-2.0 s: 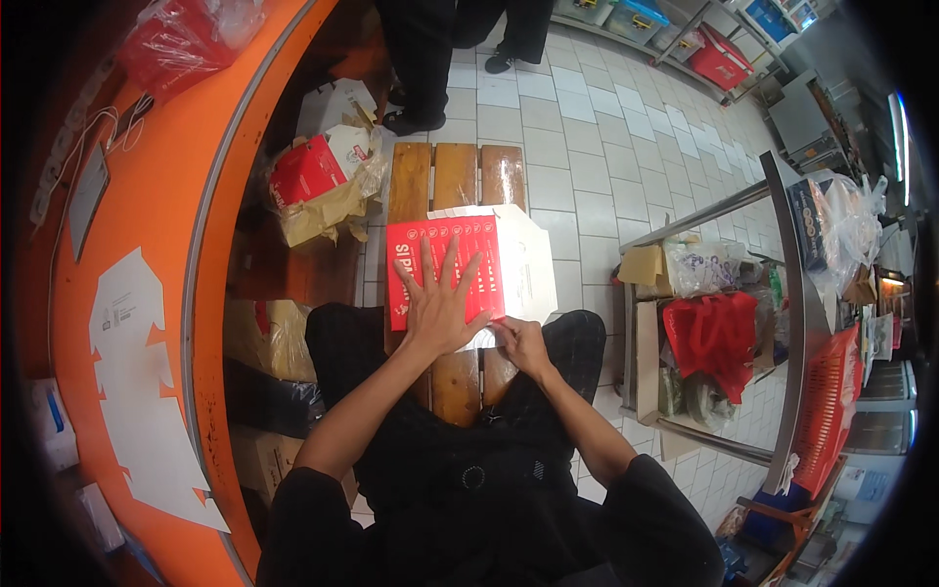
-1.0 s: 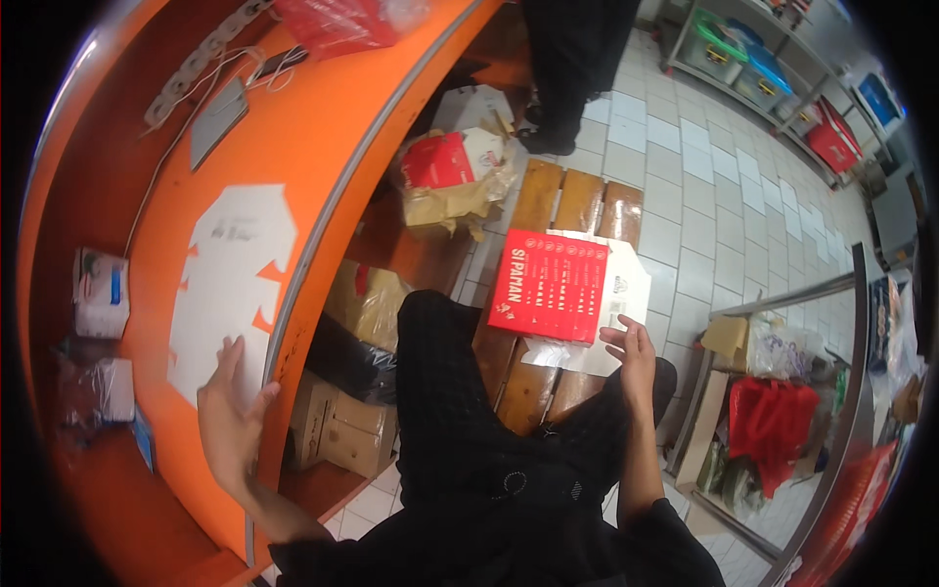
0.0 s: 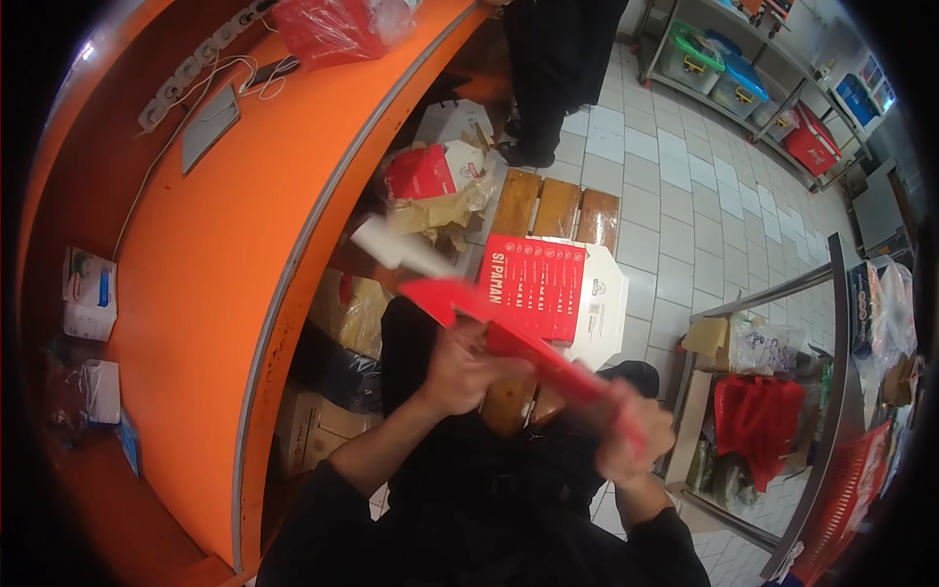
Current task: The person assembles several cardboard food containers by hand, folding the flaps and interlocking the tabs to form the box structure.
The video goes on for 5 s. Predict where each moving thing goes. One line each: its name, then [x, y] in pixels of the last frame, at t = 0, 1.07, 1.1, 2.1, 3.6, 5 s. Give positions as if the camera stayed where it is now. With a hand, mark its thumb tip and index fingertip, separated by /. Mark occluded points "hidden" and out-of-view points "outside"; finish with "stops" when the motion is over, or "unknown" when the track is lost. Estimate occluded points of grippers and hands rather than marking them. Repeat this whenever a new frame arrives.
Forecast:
red and white cardboard food box: [491, 323] [589, 304] [590, 300] [544, 325] [521, 358] [574, 309]
left hand: [522, 360]/[529, 336] [509, 344]/[509, 313] [509, 341]/[507, 312] [509, 420]/[549, 338] [523, 358]/[533, 334] [551, 384]/[550, 375]
right hand: [572, 442]/[570, 416] [650, 397]/[643, 371] [648, 396]/[643, 370] [599, 372]/[615, 367] [535, 406]/[545, 364] [587, 367]/[584, 349]

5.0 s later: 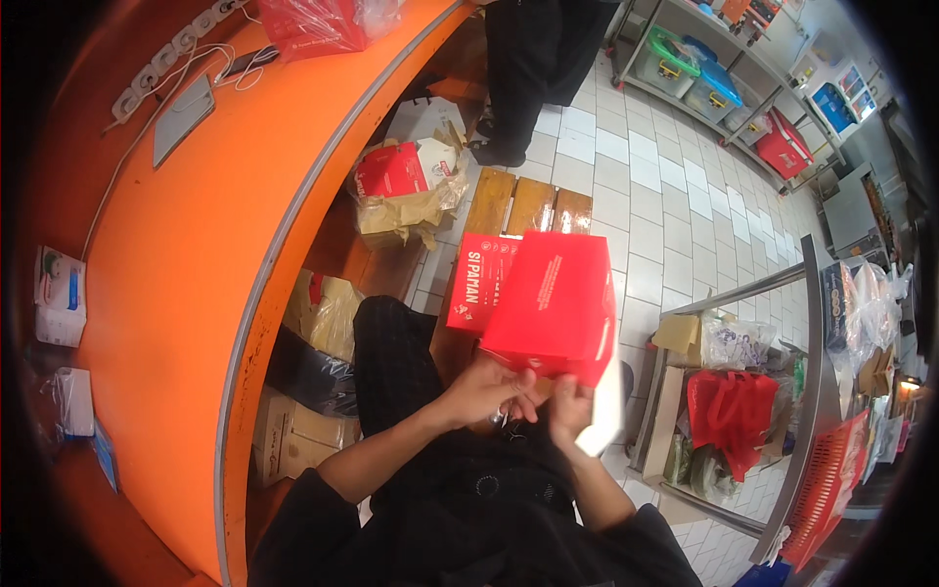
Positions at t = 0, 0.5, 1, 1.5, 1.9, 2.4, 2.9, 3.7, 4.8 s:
stack of nested red food boxes: [484, 279] [484, 279] [523, 272] [516, 274] [510, 279] [517, 285] [519, 282] [509, 297] [509, 297]
red and white cardboard food box: [555, 308] [569, 322] [637, 319] [576, 302] [575, 299] [579, 304] [576, 306] [583, 296] [583, 296]
left hand: [536, 384]/[533, 374] [527, 373]/[538, 311] [551, 332]/[549, 276] [546, 337]/[553, 285] [547, 338]/[552, 285] [551, 292]/[550, 249] [544, 254]/[550, 231] [436, 191]/[444, 152] [432, 145]/[440, 137]
right hand: [573, 367]/[568, 348] [605, 398]/[627, 356] [602, 364]/[611, 354] [561, 354]/[562, 328] [554, 345]/[553, 333] [583, 294]/[581, 261] [584, 284]/[589, 256] [635, 443]/[629, 448] [630, 438]/[625, 440]

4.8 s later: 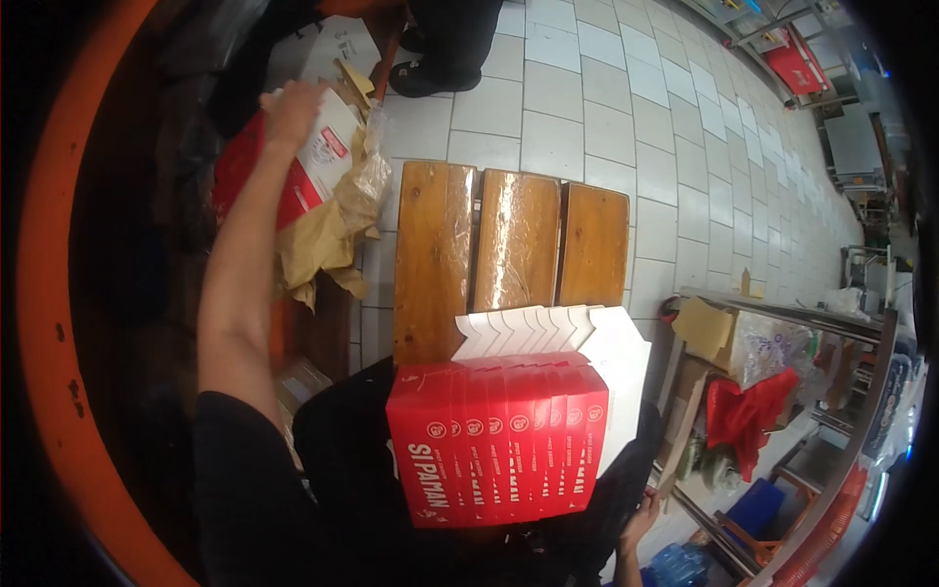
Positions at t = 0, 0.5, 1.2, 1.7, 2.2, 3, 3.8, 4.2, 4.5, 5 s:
bundle of flat box blanks: [291, 161] [298, 152] outside outside outside outside [585, 541] [585, 547] [565, 537] [581, 552]
left hand: [322, 109]/[333, 90] [302, 86]/[306, 68] outside unknown
right hand: [646, 494]/[640, 493] [651, 492]/[640, 492] [697, 466]/[691, 451] [660, 569]/[655, 537] outside outside/[676, 577] [669, 502]/[676, 488] [666, 500]/[677, 485] [639, 515]/[643, 516] [639, 525]/[663, 511]

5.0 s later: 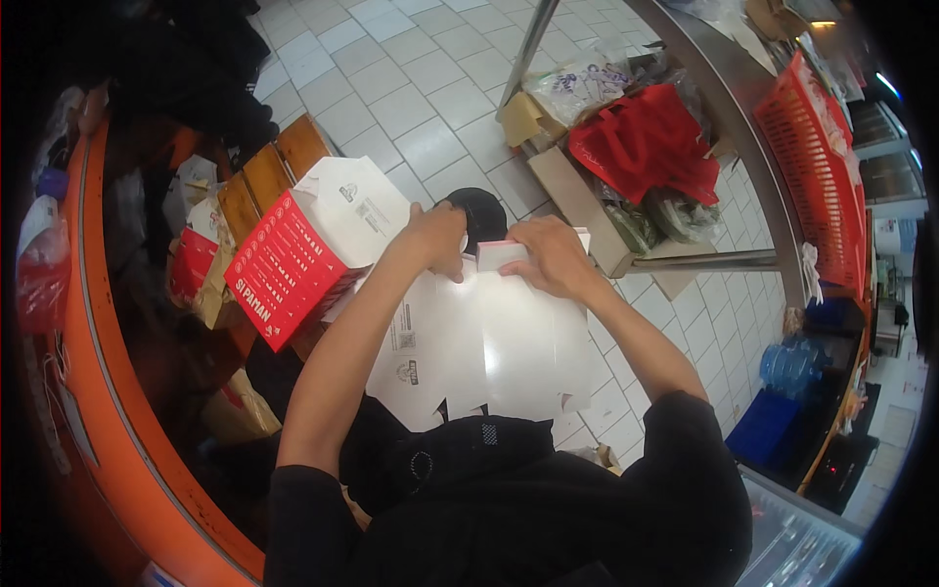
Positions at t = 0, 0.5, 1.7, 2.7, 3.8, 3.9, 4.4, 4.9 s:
bundle of flat box blanks: [477, 338] [479, 334] [221, 517] [225, 527] [205, 545] [195, 549] [190, 561] [196, 566]
left hand: [455, 266]/[460, 212] [465, 304]/[465, 271] [195, 546]/[170, 531] [201, 560]/[179, 553] outside outside [236, 573]/[215, 571] outside
right hand: [509, 274]/[516, 243] [509, 268]/[520, 246] [164, 516]/[145, 525] [181, 546]/[161, 544] [120, 335]/[111, 318] [213, 261]/[210, 250] [336, 262]/[331, 251] [326, 285]/[320, 274]

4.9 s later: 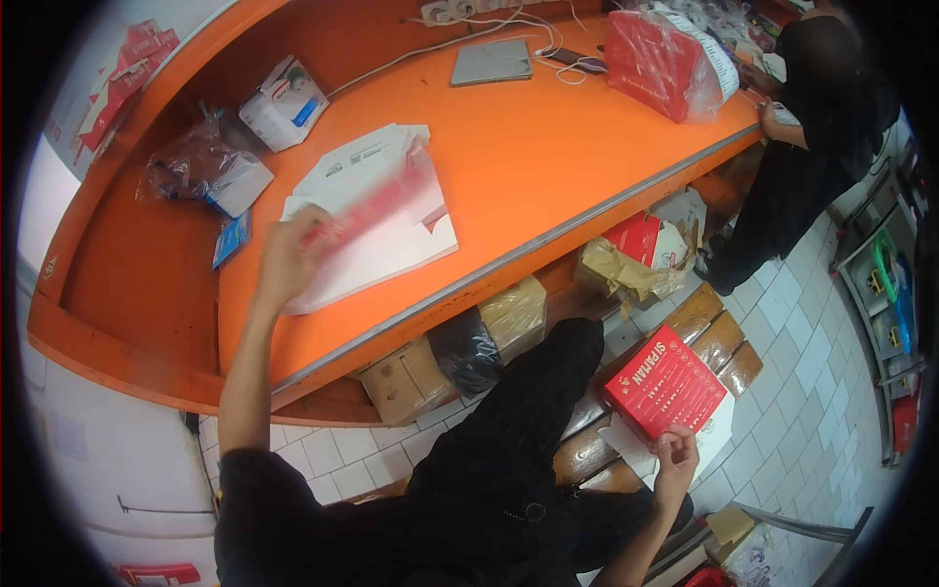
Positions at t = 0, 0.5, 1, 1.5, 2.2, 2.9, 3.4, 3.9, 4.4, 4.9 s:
red and white cardboard food box: [359, 198] [761, 384] [682, 441] [665, 434] [723, 471] [702, 448] [676, 507] [703, 402] [675, 422] [697, 364]
left hand: [325, 231]/[322, 219] [647, 491]/[681, 472] [660, 475]/[682, 453] [662, 452]/[681, 433] [648, 447]/[667, 428] [649, 436]/[660, 412] [625, 410]/[665, 418] [654, 393]/[665, 377] [646, 425]/[662, 411] [662, 389]/[674, 372]
right hand: [661, 438]/[669, 430] [663, 465]/[682, 444] [679, 519]/[707, 506] [637, 493]/[675, 474] [660, 491]/[666, 479] [660, 481]/[670, 471] [707, 482]/[707, 478] [592, 488]/[627, 477] [637, 479]/[671, 449] [617, 528]/[616, 509]

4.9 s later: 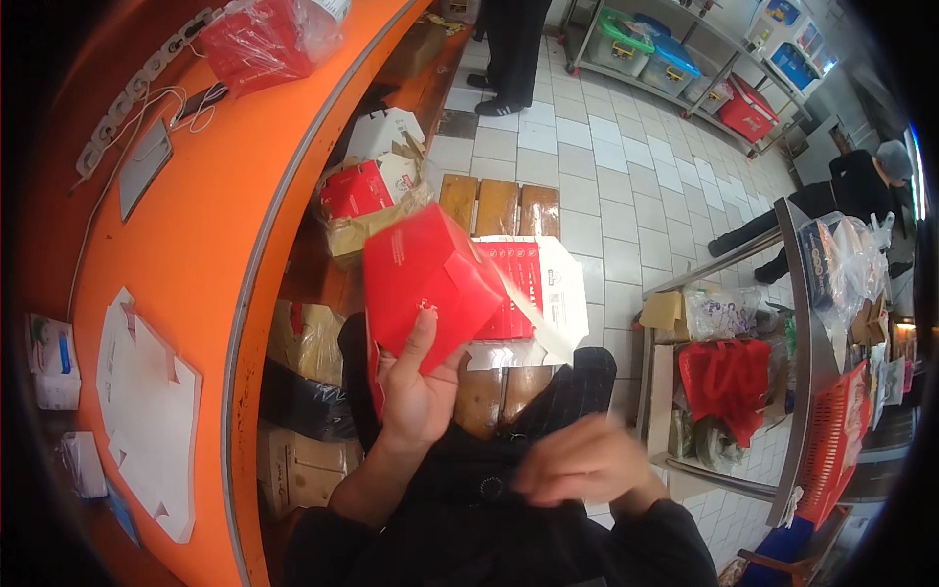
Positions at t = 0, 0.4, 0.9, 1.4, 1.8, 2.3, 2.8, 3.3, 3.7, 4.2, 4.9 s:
stack of nested red food boxes: [511, 286] [511, 286] [511, 286] [511, 286] [487, 290] [476, 290] stops
red and white cardboard food box: [437, 291] [586, 297] [557, 316] [587, 320] [561, 303] [549, 291] stops
red and white cardboard food box: hidden hidden hidden hidden hidden hidden hidden [137, 410] [142, 410] [256, 254] [436, 352]
left hand: [446, 324]/[446, 298] [492, 352]/[510, 337] [532, 381]/[527, 385] [526, 353]/[533, 300] [529, 337]/[525, 282] [525, 339]/[519, 284] [528, 330]/[520, 276] [210, 473]/[158, 436] [147, 466]/[148, 463] [338, 438]/[342, 424] [484, 377]/[481, 337]
right hand: [542, 461]/[526, 444] [601, 371]/[594, 345] [574, 369]/[563, 355] [621, 393]/[629, 344] [548, 341]/[557, 329] [530, 340]/[536, 307] [550, 346]/[547, 327] [559, 322]/[558, 308] [561, 309]/[559, 297] [455, 415]/[467, 323] [517, 400]/[519, 350]

